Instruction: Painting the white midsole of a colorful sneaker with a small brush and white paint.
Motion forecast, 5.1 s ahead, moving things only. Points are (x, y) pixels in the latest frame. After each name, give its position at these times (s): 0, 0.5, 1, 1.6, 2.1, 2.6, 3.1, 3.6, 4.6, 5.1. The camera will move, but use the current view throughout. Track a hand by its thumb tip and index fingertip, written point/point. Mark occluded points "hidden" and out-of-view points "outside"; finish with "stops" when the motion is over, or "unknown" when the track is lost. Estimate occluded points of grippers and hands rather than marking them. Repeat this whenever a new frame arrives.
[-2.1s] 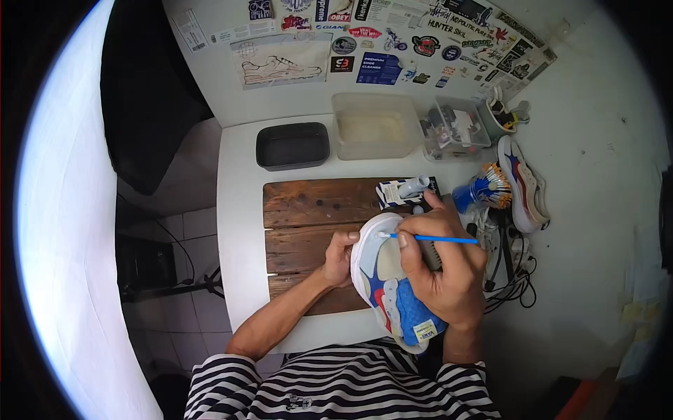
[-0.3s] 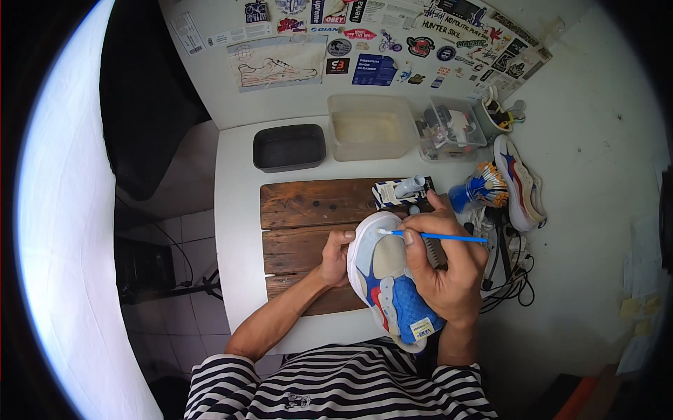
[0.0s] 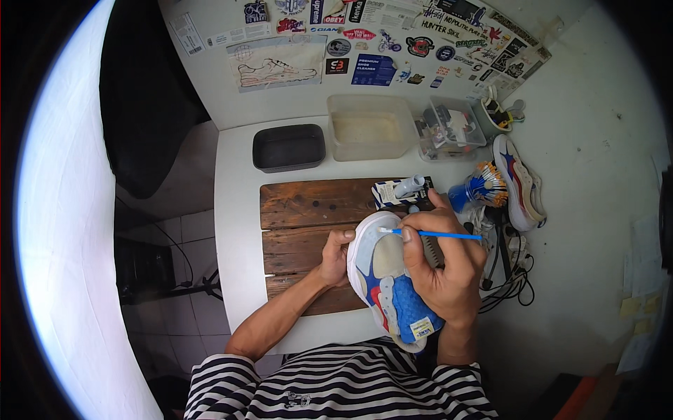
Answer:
small blue paintbrush: (431, 234) (445, 229) (438, 223) (415, 236) (434, 213) (443, 220) (493, 199) (471, 177) (448, 167) (457, 168)
right hand: (412, 228)/(416, 222) (419, 224)/(425, 217) (412, 224)/(419, 217) (397, 232)/(403, 226) (405, 218)/(411, 211) (424, 221)/(427, 215) (490, 198)/(487, 189) (462, 181)/(466, 176) (441, 173)/(444, 171) (451, 172)/(455, 170)

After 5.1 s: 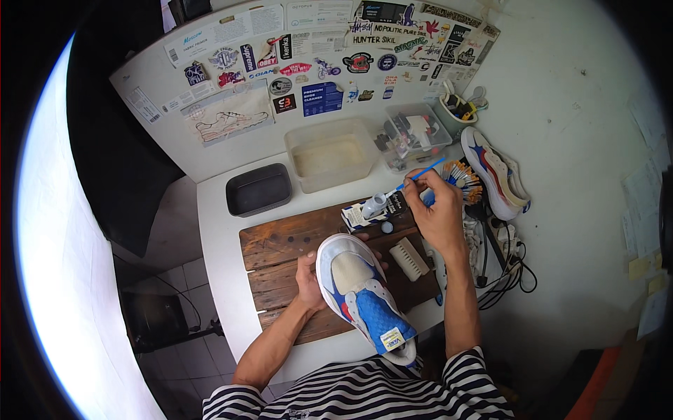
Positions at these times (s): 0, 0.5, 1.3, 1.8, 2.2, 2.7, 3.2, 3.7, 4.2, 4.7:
small blue paintbrush: (413, 178) (413, 190) (433, 188) (438, 192) (441, 195) (439, 196) (441, 198) (442, 200) (396, 215) (400, 213)
right hand: (408, 184)/(412, 181) (407, 198)/(406, 189) (423, 195)/(423, 187) (434, 194)/(433, 189) stops

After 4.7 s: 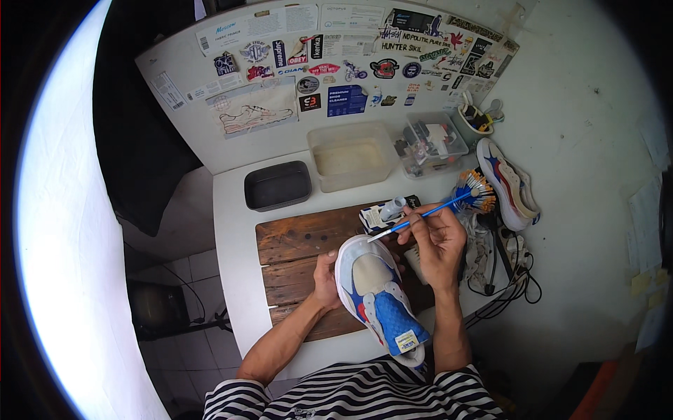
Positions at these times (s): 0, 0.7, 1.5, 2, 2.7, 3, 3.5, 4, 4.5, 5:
white, blue and red sneaker: (379, 296) (376, 295) (337, 274) (352, 286) stops
small blue paintbrush: (421, 216) (426, 213) (448, 214) (470, 214) (434, 212) (405, 216) (379, 221) (369, 216) (398, 212) (409, 262)
pale green holder of cleaning brushes: (473, 122) (473, 122) (473, 122) (473, 122) (473, 122) (473, 122) (464, 126) (471, 121) (507, 100) (534, 200)
left hand: (335, 249)/(381, 242) (336, 249)/(380, 239) (281, 231)/(300, 223) (308, 237)/(301, 216) (439, 222)/(445, 226) (410, 211)/(411, 220) (380, 218)/(384, 224) (363, 211)/(369, 221) (398, 207)/(403, 216) (408, 257)/(413, 269)
right hand: (412, 217)/(411, 212) (422, 212)/(422, 206) (450, 217)/(450, 211) (472, 223)/(472, 212) (442, 250)/(441, 243) (512, 154)/(521, 139) (459, 139)/(474, 130) (467, 135)/(481, 131) (504, 119)/(518, 110) (527, 233)/(551, 208)

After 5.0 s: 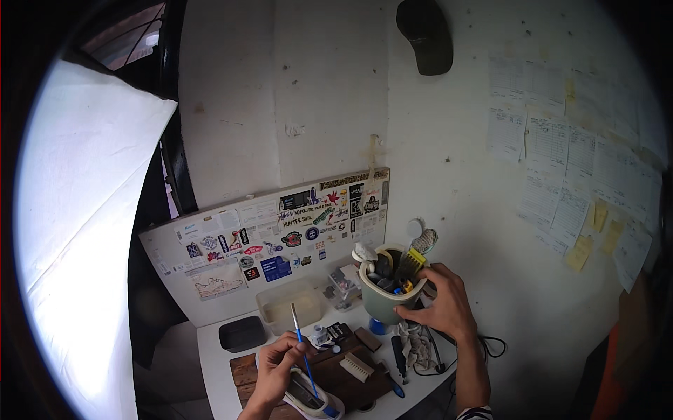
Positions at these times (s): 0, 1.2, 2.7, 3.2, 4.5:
small blue paintbrush: (304, 350) outside hidden hidden hidden
left hand: (300, 346)/(311, 355) outside unknown

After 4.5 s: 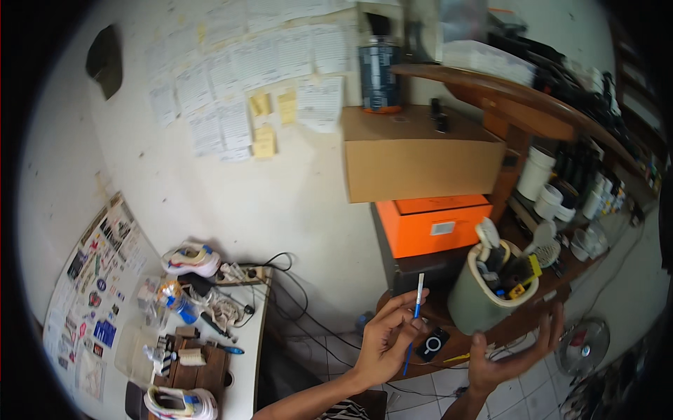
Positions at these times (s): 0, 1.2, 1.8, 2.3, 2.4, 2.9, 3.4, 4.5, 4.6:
white, blue and red sneaker: (181, 403) (181, 403) (181, 403) (185, 407) (181, 407) (151, 387) (165, 396) stops
small blue paintbrush: (413, 324) (148, 391) (179, 351) (194, 369) (200, 368) (211, 359) (159, 324) (144, 334) (142, 331)
left hand: (415, 323)/(420, 330) (155, 392)/(152, 394) (151, 419)/(159, 419) (148, 413)/(153, 403) (146, 411)/(150, 401) (123, 388)/(125, 371) (130, 386)/(141, 372) (136, 391)/(143, 371) (136, 391)/(143, 371)
right hand: (475, 334)/(548, 311) (146, 387)/(132, 383) (175, 358)/(168, 351) (193, 368)/(184, 357) (200, 366)/(190, 355) (212, 358)/(207, 352) (158, 328)/(154, 322) (148, 340)/(146, 338) (145, 337)/(143, 335)

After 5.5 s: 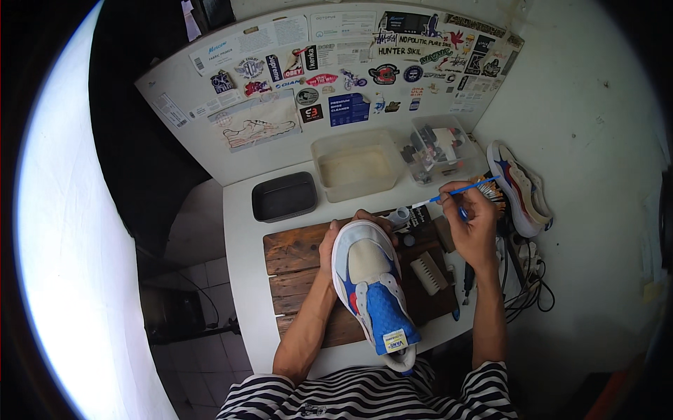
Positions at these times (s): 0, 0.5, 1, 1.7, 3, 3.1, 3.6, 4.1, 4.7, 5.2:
white, blue and red sneaker: (374, 294) (375, 297) (391, 317) (399, 306) (399, 308) stops
small blue paintbrush: (454, 192) (443, 217) (508, 259) (508, 275) (501, 277) (504, 277) (506, 297) (511, 293) (521, 294) (515, 300)
left hand: (326, 220)/(372, 225) (333, 225)/(379, 230) (369, 262)/(417, 246) (380, 248)/(432, 241) (385, 253)/(434, 246) (385, 253)/(434, 246) (387, 256)/(437, 249) stops
right hand: (445, 197)/(445, 193) (432, 220)/(430, 212) (515, 261)/(510, 247) (500, 273)/(506, 261) (489, 276)/(497, 264) (493, 276)/(501, 265) (478, 294)/(492, 281) (486, 287)/(498, 275) (503, 290)/(517, 278) (486, 292)/(501, 281)

